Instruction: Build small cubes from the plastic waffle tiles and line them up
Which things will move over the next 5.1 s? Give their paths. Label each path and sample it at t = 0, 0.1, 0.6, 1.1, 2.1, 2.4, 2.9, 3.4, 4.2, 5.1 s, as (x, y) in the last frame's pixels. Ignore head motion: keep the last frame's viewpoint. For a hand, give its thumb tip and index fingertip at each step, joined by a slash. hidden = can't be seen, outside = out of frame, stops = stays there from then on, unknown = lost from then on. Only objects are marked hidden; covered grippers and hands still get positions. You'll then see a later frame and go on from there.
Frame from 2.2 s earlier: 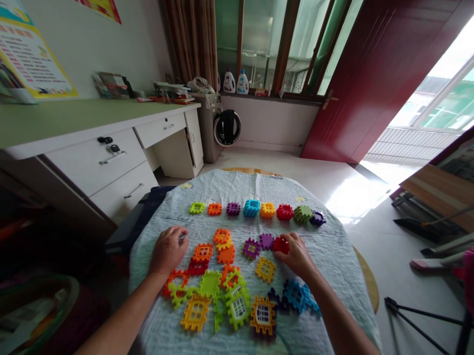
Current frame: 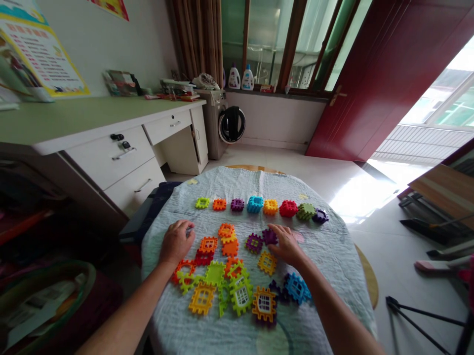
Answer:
purple window tile: (254, 243) (254, 243) (255, 238) (259, 235) (275, 234) (275, 235) (244, 206) (236, 203) stops
right hand: (273, 245)/(267, 227) (272, 245)/(267, 228) (254, 244)/(253, 242) (261, 231)/(261, 227) (274, 242)/(273, 228) (275, 243)/(274, 231) (243, 217)/(242, 205) (238, 210)/(238, 201) (236, 207)/(235, 191) (282, 233)/(285, 224)

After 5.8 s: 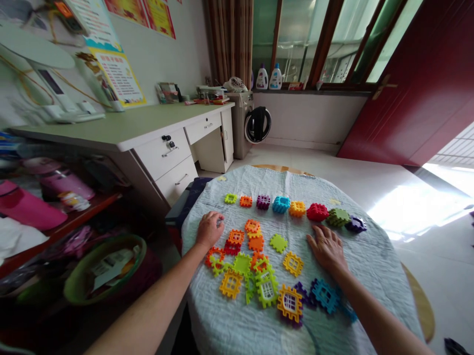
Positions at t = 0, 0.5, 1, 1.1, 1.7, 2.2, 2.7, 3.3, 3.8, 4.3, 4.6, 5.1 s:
orange window tile: (253, 227) (252, 226) (240, 221) (235, 220) (234, 221) (234, 221) (234, 221) hidden hidden hidden hidden hidden
orange window tile: (236, 237) (236, 237) (236, 237) (236, 237) (236, 235) (229, 229) (228, 229) (233, 221) (235, 221) (246, 200) stops
left hand: (220, 222)/(223, 220) (253, 235)/(256, 220) (242, 228)/(242, 216) (236, 227)/(238, 216) (233, 236)/(236, 238) (227, 236)/(231, 225) (222, 237)/(230, 226) (230, 229)/(234, 215) (233, 228)/(236, 221) (243, 207)/(247, 199) stops

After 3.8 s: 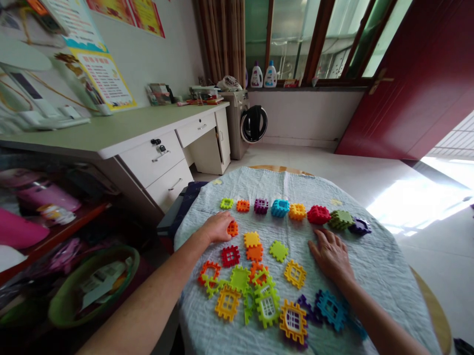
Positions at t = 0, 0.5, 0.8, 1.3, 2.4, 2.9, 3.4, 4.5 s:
orange window tile: (232, 229) (243, 205) stops
yellow window tile: (228, 303) (228, 303) (228, 303) (228, 303) (230, 306) (231, 282) (232, 278) hidden
solid lime green tile: (240, 278) (240, 278) (240, 278) (240, 278) (240, 278) (242, 266) (245, 263) (247, 263)
left hand: (229, 236)/(233, 228) (240, 213)/(244, 203) (241, 212)/(244, 204) (244, 212)/(246, 204) (240, 301)/(243, 268) (240, 286)/(239, 261) (236, 277)/(244, 266) (255, 246)/(257, 236)

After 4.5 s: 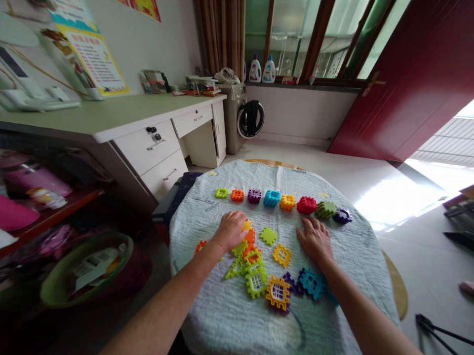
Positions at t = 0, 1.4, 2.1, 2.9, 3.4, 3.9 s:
yellow window tile: (282, 254) (287, 247) (288, 249) (245, 223) (247, 224) (287, 199)
left hand: (246, 231)/(249, 222) (288, 252)/(288, 240) (287, 256)/(289, 243) (244, 231)/(247, 218) (244, 232)/(250, 220) (283, 206)/(287, 195)

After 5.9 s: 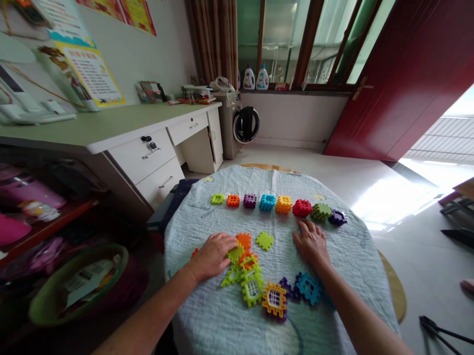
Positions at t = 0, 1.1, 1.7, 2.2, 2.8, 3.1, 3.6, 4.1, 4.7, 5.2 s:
solid lime green tile: (264, 240) (269, 241) (256, 221) (251, 235) (250, 233) (249, 235) (250, 236) (216, 199) stops
solid lime green tile: (236, 252) (244, 235) (244, 235) hidden hidden hidden hidden hidden hidden hidden
left hand: (229, 261)/(241, 249) (266, 249)/(274, 240) (261, 227)/(261, 216) (256, 239)/(249, 229) (252, 239)/(245, 231) (252, 240)/(243, 232) (251, 241)/(246, 233) (215, 206)/(217, 198) (216, 202)/(220, 195) (215, 205)/(222, 196)

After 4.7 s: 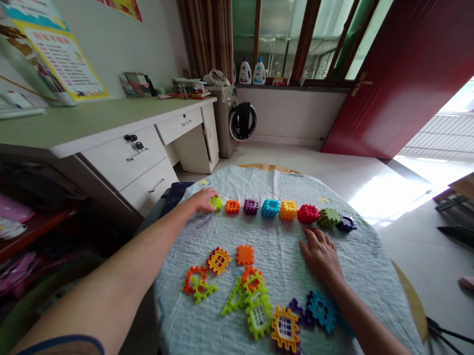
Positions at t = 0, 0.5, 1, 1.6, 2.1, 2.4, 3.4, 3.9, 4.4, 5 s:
yellow window tile: (218, 260) (218, 260) (218, 260) (223, 244) (213, 247) stops
lime tile with white window: (258, 316) (258, 316) (258, 316) (258, 316) (258, 316) (261, 318) (276, 279) stops
lime green frame tile: (254, 287) (254, 287) (254, 287) (254, 287) (254, 287) (254, 287) (259, 281) (256, 267) (257, 267) (250, 255)
yellow tile with white window: (285, 327) (285, 327) (285, 327) (285, 327) (285, 327) (285, 327) (285, 327) (285, 327) (285, 327) (285, 309)
left hand: (213, 209)/(218, 200) (212, 211)/(220, 201) (220, 244)/(226, 230) (224, 243)/(224, 250) (221, 255)/(223, 240) outside/(271, 308) (244, 298)/(259, 264) (248, 285)/(261, 257) (245, 270)/(265, 253) (279, 290)/(283, 262)

